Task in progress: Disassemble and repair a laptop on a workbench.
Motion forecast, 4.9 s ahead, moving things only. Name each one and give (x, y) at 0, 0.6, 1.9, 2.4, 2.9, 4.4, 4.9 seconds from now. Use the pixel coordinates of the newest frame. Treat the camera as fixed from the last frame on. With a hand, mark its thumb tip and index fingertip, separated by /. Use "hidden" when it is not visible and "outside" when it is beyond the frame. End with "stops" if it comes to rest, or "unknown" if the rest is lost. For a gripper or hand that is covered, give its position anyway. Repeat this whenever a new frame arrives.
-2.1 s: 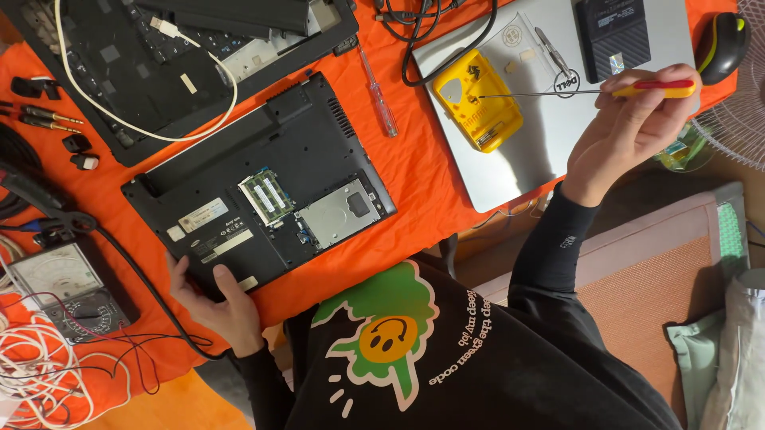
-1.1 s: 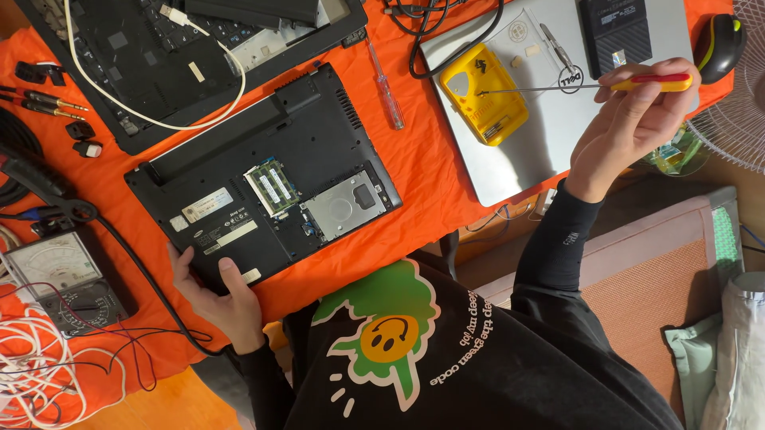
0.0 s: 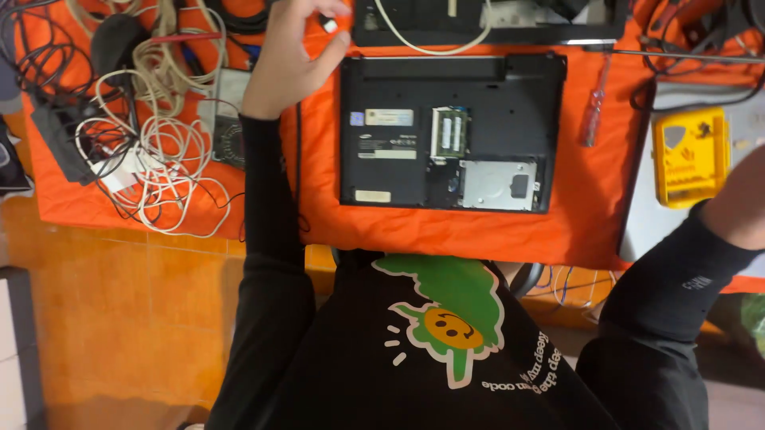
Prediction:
yellow and red handled screwdriver: (717, 57) outside outside (403, 11) (370, 38) (314, 39) (309, 55)
left hand: (342, 38)/(336, 18) (357, 105)/(344, 59) (360, 108)/(342, 59) (358, 107)/(341, 57) (357, 110)/(340, 60) (347, 103)/(334, 50) (346, 96)/(331, 47)
right hand: outside outside outside (411, 3)/outside (363, 38)/(363, 5) (313, 46)/(291, 15) (313, 61)/(294, 31)

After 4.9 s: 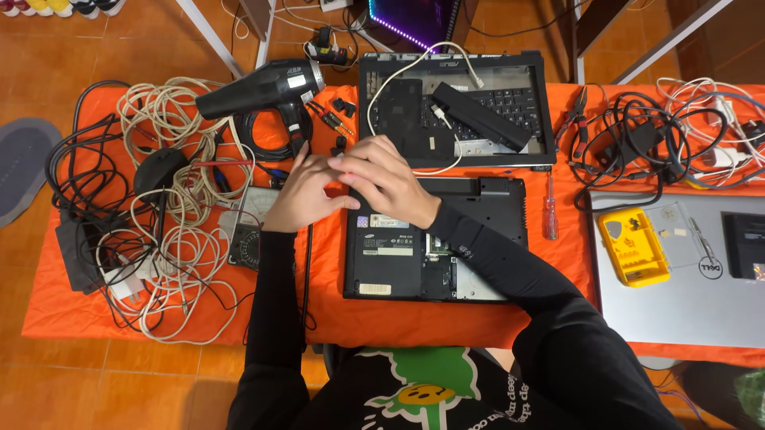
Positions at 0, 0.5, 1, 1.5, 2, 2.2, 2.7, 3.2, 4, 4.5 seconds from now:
yellow and red handled screwdriver: (343, 174) (361, 163) (351, 168) (357, 159) (357, 165) (350, 174) (359, 169) (363, 162) (362, 153) (366, 168)
right hand: (345, 178)/(336, 160) (358, 170)/(352, 150) (356, 173)/(346, 152) (357, 171)/(346, 147) (358, 175)/(346, 156) (356, 180)/(348, 160) (360, 178)/(352, 157) stops

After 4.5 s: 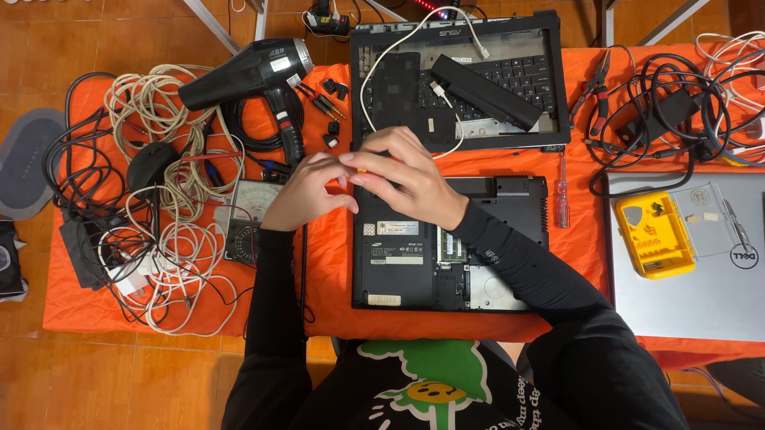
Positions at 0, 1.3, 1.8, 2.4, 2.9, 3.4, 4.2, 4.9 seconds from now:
yellow and red handled screwdriver: (361, 171) (356, 162) (339, 151) (346, 155) (351, 146) (347, 157) (339, 165) (339, 159)
right hand: (356, 177)/(346, 158) (355, 171)/(342, 148) (336, 147)/(311, 133) (345, 157)/(321, 141) (350, 157)/(331, 134) (347, 165)/(327, 142) (343, 170)/(323, 153) (343, 166)/(322, 145)

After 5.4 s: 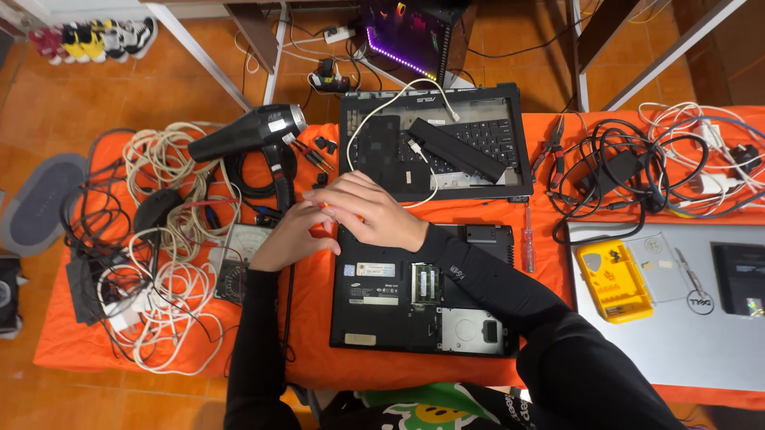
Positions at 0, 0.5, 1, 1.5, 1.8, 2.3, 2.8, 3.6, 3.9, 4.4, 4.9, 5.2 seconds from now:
left hand: (340, 250)/(324, 230) (339, 247)/(323, 227) (334, 223)/(333, 219) (332, 226)/(334, 222) (334, 225)/(335, 221) stops

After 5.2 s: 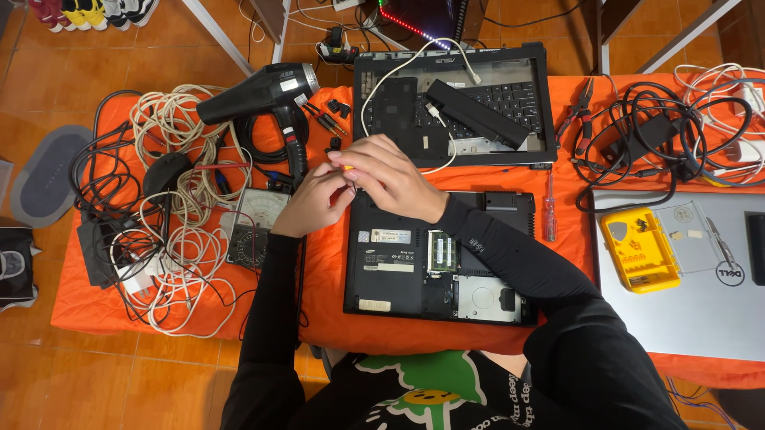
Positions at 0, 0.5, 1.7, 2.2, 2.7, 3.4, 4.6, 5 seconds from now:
right hand: (348, 175)/(334, 153) (347, 175)/(334, 152) (348, 176)/(335, 159) (347, 179)/(335, 163) stops

